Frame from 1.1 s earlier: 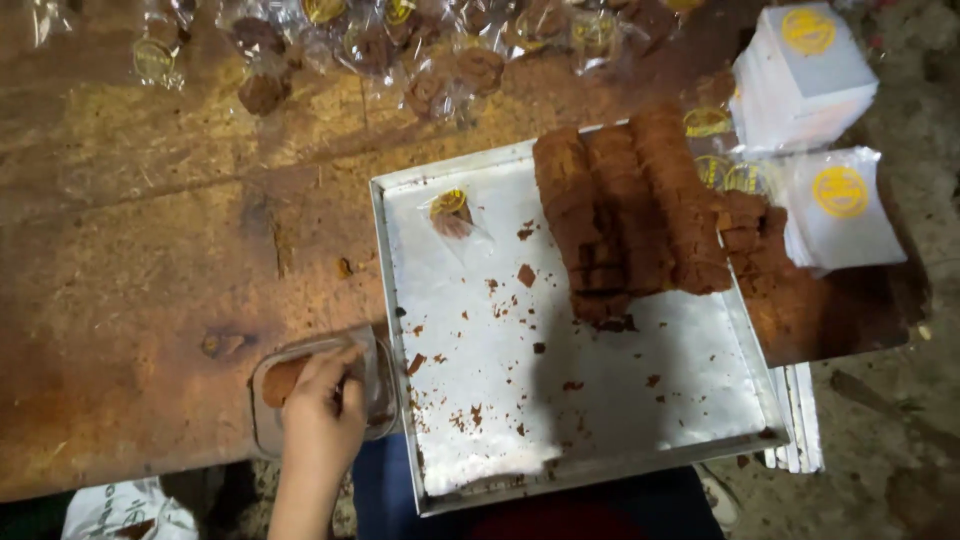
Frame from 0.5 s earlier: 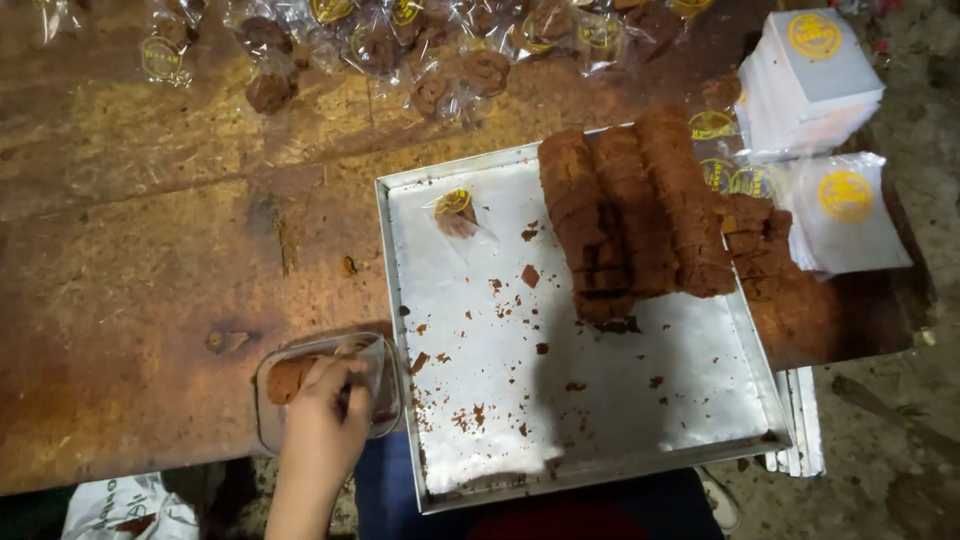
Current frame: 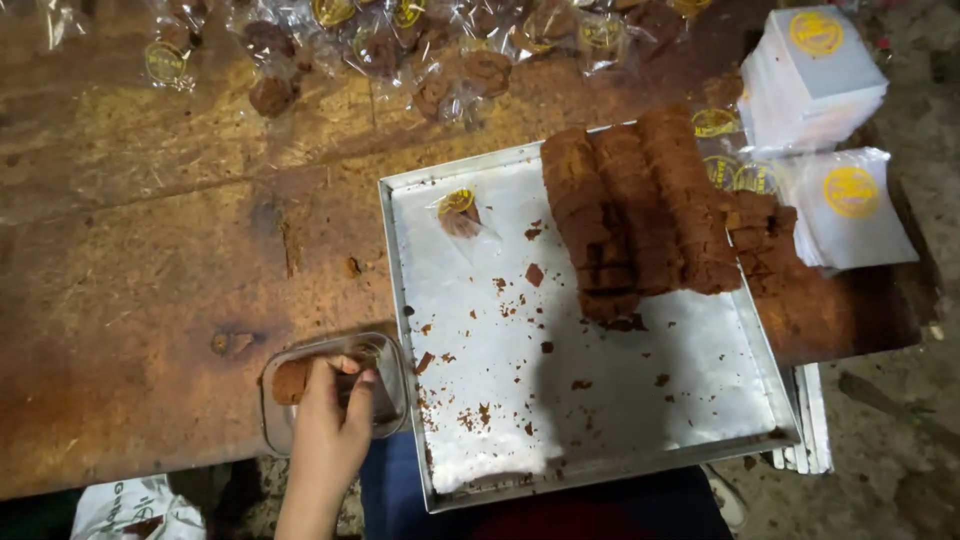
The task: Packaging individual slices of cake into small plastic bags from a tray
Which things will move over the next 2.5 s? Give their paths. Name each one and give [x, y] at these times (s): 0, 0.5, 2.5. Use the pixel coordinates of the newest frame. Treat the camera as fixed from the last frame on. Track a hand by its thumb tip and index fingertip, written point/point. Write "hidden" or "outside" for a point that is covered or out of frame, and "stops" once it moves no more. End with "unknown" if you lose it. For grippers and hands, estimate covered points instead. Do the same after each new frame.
bunch of plastic bags with yellow logo: hidden [938, 330] [430, 395]
left hand: [365, 377]/[356, 375] [391, 387]/[383, 389] [491, 458]/[474, 366]
right hand: [836, 300]/[846, 291] [889, 292]/[904, 275] [486, 426]/[436, 421]

